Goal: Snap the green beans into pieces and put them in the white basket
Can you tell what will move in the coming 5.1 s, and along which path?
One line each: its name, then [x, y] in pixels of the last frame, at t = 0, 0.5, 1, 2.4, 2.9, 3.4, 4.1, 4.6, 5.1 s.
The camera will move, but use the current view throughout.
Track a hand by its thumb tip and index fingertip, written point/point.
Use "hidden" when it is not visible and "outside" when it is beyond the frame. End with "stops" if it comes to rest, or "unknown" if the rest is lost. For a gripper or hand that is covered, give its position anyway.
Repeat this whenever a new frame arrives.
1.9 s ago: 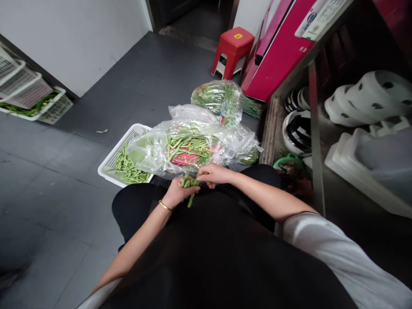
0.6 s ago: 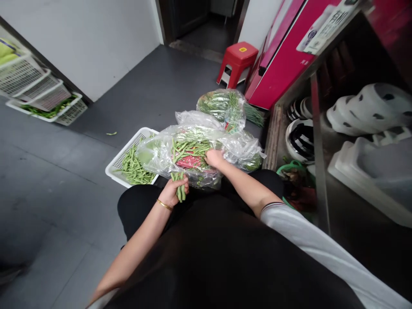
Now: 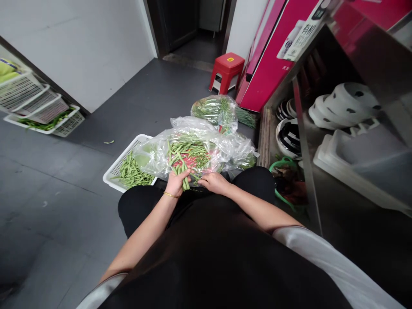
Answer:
bunch of green bean pieces: [183, 179] [185, 190] [184, 187] [179, 191] [190, 177] [178, 182] [183, 188] [184, 182] [184, 197]
long green bean: [191, 173] [195, 178] [191, 188] hidden hidden hidden hidden hidden hidden
long green bean: hidden hidden hidden hidden [191, 166] [178, 171] [192, 167] [193, 184] hidden
left hand: [192, 169]/[190, 167] [195, 187]/[197, 187] [192, 183]/[192, 182] [186, 183]/[184, 182] [195, 171]/[195, 169] [188, 177]/[186, 171] [192, 185]/[193, 182] [193, 181]/[188, 179] [185, 206]/[186, 196]
right hand: [198, 180]/[202, 186] [197, 167]/[197, 175] [192, 181]/[193, 185] [188, 161]/[187, 160] [201, 181]/[202, 181] [195, 183]/[198, 189] [189, 174]/[190, 177] [193, 192]/[197, 191] [193, 202]/[202, 205]

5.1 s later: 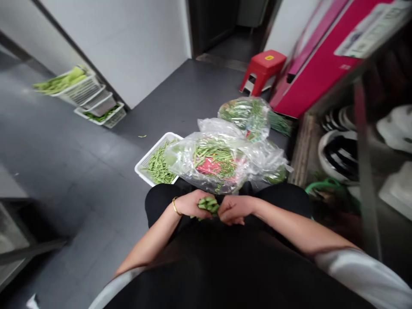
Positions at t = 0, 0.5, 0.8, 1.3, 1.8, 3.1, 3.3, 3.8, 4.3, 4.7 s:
bunch of green bean pieces: [208, 205] [141, 172] hidden hidden hidden hidden hidden hidden hidden hidden
long green bean: hidden hidden hidden hidden [212, 161] [202, 174] [205, 180] [198, 167] [219, 176] [218, 187]
left hand: [209, 215]/[210, 205] [146, 164]/[144, 164] unknown
right hand: [217, 212]/[225, 217] [218, 203]/[223, 209] [223, 199]/[229, 205] [213, 164]/[214, 163] [217, 166]/[213, 164] [217, 187]/[213, 188] [217, 199]/[213, 199] [216, 190]/[217, 192] [224, 160]/[226, 167] [214, 186]/[215, 192]

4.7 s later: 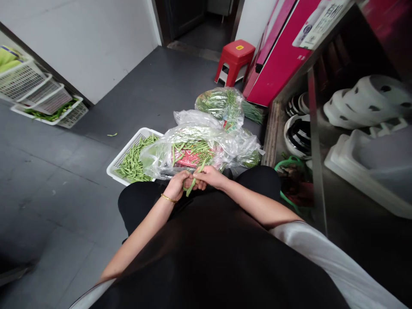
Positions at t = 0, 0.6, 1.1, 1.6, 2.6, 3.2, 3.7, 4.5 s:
long green bean: [196, 178] [191, 181] [189, 187] hidden hidden hidden hidden hidden
bunch of green bean pieces: hidden hidden hidden [173, 183] [183, 180] [185, 190] [182, 182] [177, 187]
long green bean: hidden hidden hidden hidden [181, 167] [194, 167] [191, 177] hidden
left hand: [192, 175]/[190, 179] [186, 173]/[187, 169] [195, 192]/[194, 192] [174, 175]/[178, 176] [186, 168]/[187, 167] [188, 174]/[189, 180] [191, 175]/[189, 179] [184, 178]/[186, 175]
right hand: [191, 177]/[194, 183] [188, 196]/[195, 200] [196, 190]/[202, 192] [191, 177]/[200, 176] [197, 179]/[199, 182] [190, 172]/[192, 172] [194, 177]/[199, 175] unknown

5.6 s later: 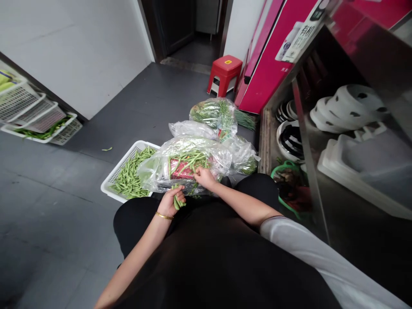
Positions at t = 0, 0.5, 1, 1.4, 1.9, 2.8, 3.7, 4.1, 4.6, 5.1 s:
bunch of green bean pieces: [177, 199] [183, 201] [178, 203] [182, 205] [172, 197] [181, 203] [171, 201] [186, 196] [179, 206] [184, 212]
long green bean: [191, 164] [183, 182] [176, 187] [184, 185] [185, 192] [189, 189] hidden hidden hidden hidden
long green bean: hidden hidden hidden hidden hidden hidden hidden [187, 179] [186, 187] [202, 188]
left hand: [183, 186]/[183, 187] [189, 190]/[189, 188] [182, 189]/[181, 186] [187, 192]/[188, 190] [171, 183]/[171, 187] [189, 195]/[188, 195] [177, 189]/[175, 192] [191, 185]/[187, 185] [185, 197]/[179, 196] [193, 204]/[194, 199]
right hand: [195, 175]/[197, 175] [196, 205]/[199, 208] [194, 202]/[199, 205] [204, 179]/[204, 181] [192, 189]/[190, 190] [191, 187]/[194, 192] [178, 176]/[178, 175] [201, 197]/[202, 196] [203, 196]/[205, 203] [193, 201]/[202, 206]

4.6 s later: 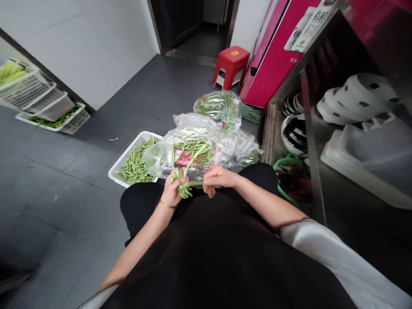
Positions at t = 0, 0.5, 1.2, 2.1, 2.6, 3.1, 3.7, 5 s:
bunch of green bean pieces: [182, 186] [186, 192] [187, 192] [183, 181] [122, 158] hidden hidden hidden
long green bean: [188, 169] [204, 171] [197, 166] [191, 182] hidden hidden hidden hidden
left hand: [187, 178]/[181, 178] [195, 185]/[196, 181] [197, 188]/[197, 186] [192, 183]/[189, 179] [135, 158]/[134, 157] unknown
right hand: [204, 176]/[206, 185] [194, 182]/[202, 188] [192, 167]/[194, 171] [193, 172]/[200, 175] [198, 184]/[201, 185] [189, 156]/[188, 156] [216, 186]/[217, 190] [197, 162]/[200, 165]

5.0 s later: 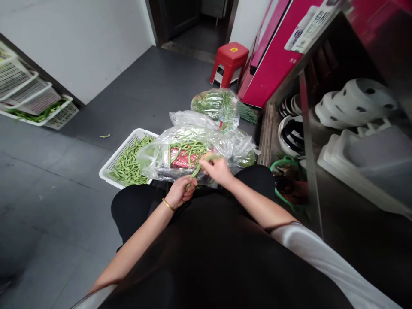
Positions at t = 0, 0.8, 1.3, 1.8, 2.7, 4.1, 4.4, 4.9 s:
long green bean: [198, 168] [205, 175] [194, 182] [189, 185] hidden hidden hidden hidden
long green bean: hidden hidden hidden hidden [189, 159] [191, 171] [191, 184] [189, 185]
left hand: [194, 178]/[195, 183] [199, 185]/[196, 189] [198, 183]/[193, 183] [196, 189]/[193, 189] [191, 167]/[192, 171] [195, 180]/[187, 184] [194, 181]/[188, 182] [189, 174]/[187, 177]
right hand: [196, 165]/[198, 168] [202, 177]/[205, 184] [189, 198]/[197, 198] [197, 178]/[199, 189] [196, 177]/[190, 175] [190, 184]/[193, 184] [192, 177]/[192, 176] [189, 186]/[192, 183]

